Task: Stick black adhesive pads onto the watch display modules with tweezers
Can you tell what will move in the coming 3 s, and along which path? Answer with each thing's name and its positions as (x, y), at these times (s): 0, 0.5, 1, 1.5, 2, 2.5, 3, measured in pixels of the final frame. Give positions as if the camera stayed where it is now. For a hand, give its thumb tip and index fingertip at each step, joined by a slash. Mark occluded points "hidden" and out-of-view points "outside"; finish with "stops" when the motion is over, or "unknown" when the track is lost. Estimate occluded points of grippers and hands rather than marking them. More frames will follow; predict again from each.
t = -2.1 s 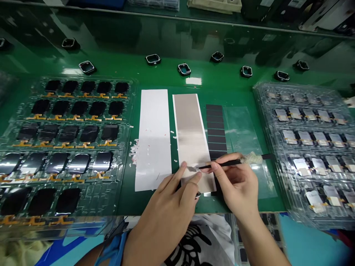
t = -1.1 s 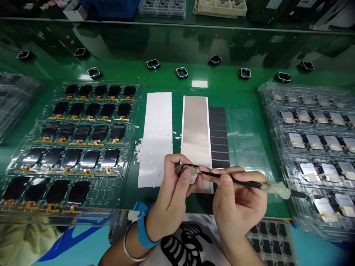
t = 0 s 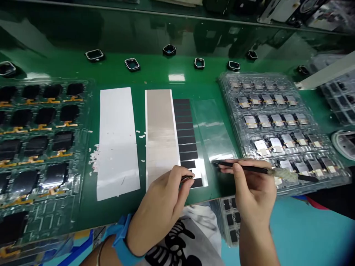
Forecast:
black tweezers with wrapped grip: (261, 171) (236, 173) (233, 173) (272, 192) (246, 194) (236, 195) (234, 195)
black watch display module with orange flex cable: (186, 179) (191, 191) (193, 192) (184, 180) (176, 175) (176, 171) (176, 170)
left hand: (190, 182)/(194, 181) (189, 195)/(194, 191) (188, 197)/(195, 192) (189, 178)/(198, 167) (183, 174)/(193, 165) (179, 174)/(186, 145) (178, 174)/(186, 144)
right hand: (234, 165)/(239, 165) (210, 177)/(211, 172) (210, 175)/(212, 173) (236, 182)/(252, 185) (214, 181)/(227, 187) (204, 182)/(218, 187) (202, 181)/(217, 186)

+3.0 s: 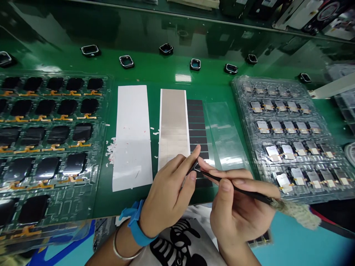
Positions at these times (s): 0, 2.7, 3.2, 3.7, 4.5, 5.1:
black tweezers with wrapped grip: (255, 195) hidden hidden (264, 232) (185, 182) (181, 144)
black watch display module with orange flex cable: (32, 210) hidden (79, 188) (158, 162) (166, 162) (172, 172)

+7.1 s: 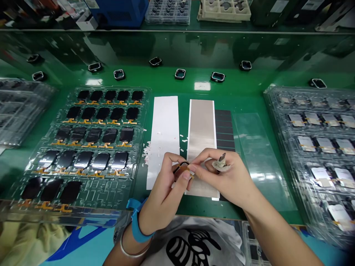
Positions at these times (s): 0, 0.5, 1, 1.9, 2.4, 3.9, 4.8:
black tweezers with wrapped grip: (219, 165) (270, 167) (233, 168) (254, 184) (254, 185) (282, 192) (322, 223)
black watch display module with orange flex cable: (181, 170) (198, 195) (197, 187) (195, 171) (195, 171) (230, 200) (219, 188)
left hand: (186, 169)/(185, 169) (199, 196)/(206, 190) (198, 204)/(203, 207) (191, 163)/(196, 162) (193, 162)/(197, 164) (231, 204)/(234, 200) (227, 190)/(239, 176)
right hand: (189, 166)/(193, 172) (256, 161)/(236, 171) (212, 166)/(211, 168) (233, 176)/(240, 178) (234, 176)/(240, 179) (254, 187)/(261, 186) (271, 205)/(302, 216)

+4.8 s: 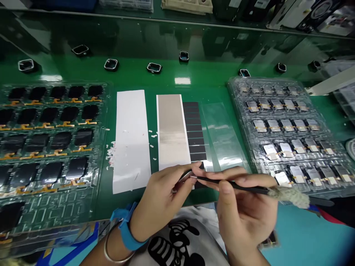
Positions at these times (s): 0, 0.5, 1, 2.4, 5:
black tweezers with wrapped grip: (255, 190) (243, 190) (239, 187) (236, 191) hidden
black watch display module with orange flex cable: (184, 177) (182, 169) (181, 167) (182, 167) hidden
black watch display module with orange flex cable: (10, 216) (10, 216) (10, 216) (10, 216) outside
left hand: (193, 177)/(202, 162) (186, 173)/(194, 147) (183, 171)/(191, 143) (182, 171)/(191, 143) outside
right hand: (223, 183)/(241, 187) (211, 178)/(226, 184) (208, 174)/(222, 179) (205, 179)/(221, 183) unknown

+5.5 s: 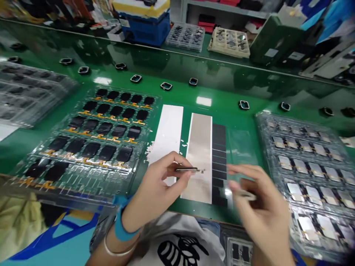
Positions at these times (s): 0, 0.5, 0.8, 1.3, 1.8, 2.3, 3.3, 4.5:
black tweezers with wrapped grip: (244, 194) (213, 190) (204, 191) (190, 151) (217, 159) (219, 164) (245, 164) (259, 189)
black watch display module with orange flex cable: (186, 169) (189, 168) (187, 171) (201, 190) (184, 166) (187, 169) (192, 182) (207, 196)
left hand: (190, 171)/(189, 170) (198, 166)/(198, 170) (195, 168)/(197, 170) (206, 197)/(210, 199) (188, 167)/(187, 169) (191, 168)/(190, 169) (195, 183)/(198, 182) (205, 198)/(211, 198)
right hand: (226, 184)/(226, 169) (207, 173)/(201, 166) (207, 176)/(196, 165) (184, 153)/(181, 156) (194, 163)/(195, 170) (192, 167)/(193, 169) (240, 163)/(222, 169) (249, 185)/(250, 186)

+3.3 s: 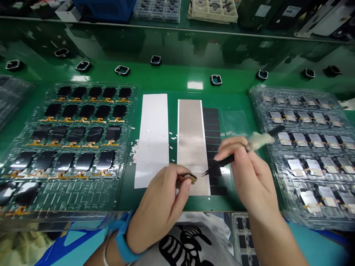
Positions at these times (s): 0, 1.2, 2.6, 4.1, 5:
black tweezers with wrapped grip: (241, 151) (259, 175) (248, 182) (288, 193) (275, 208)
black watch display module with orange flex cable: (186, 178) (204, 190) (193, 172) (212, 184) (204, 170)
left hand: (188, 180)/(192, 178) (202, 194)/(208, 193) (192, 167)/(193, 168) (214, 184)/(219, 183) (207, 177)/(217, 152)
right hand: (236, 150)/(216, 161) (248, 172)/(250, 172) (226, 175)/(236, 178) (259, 184)/(273, 188) (239, 185)/(258, 195)

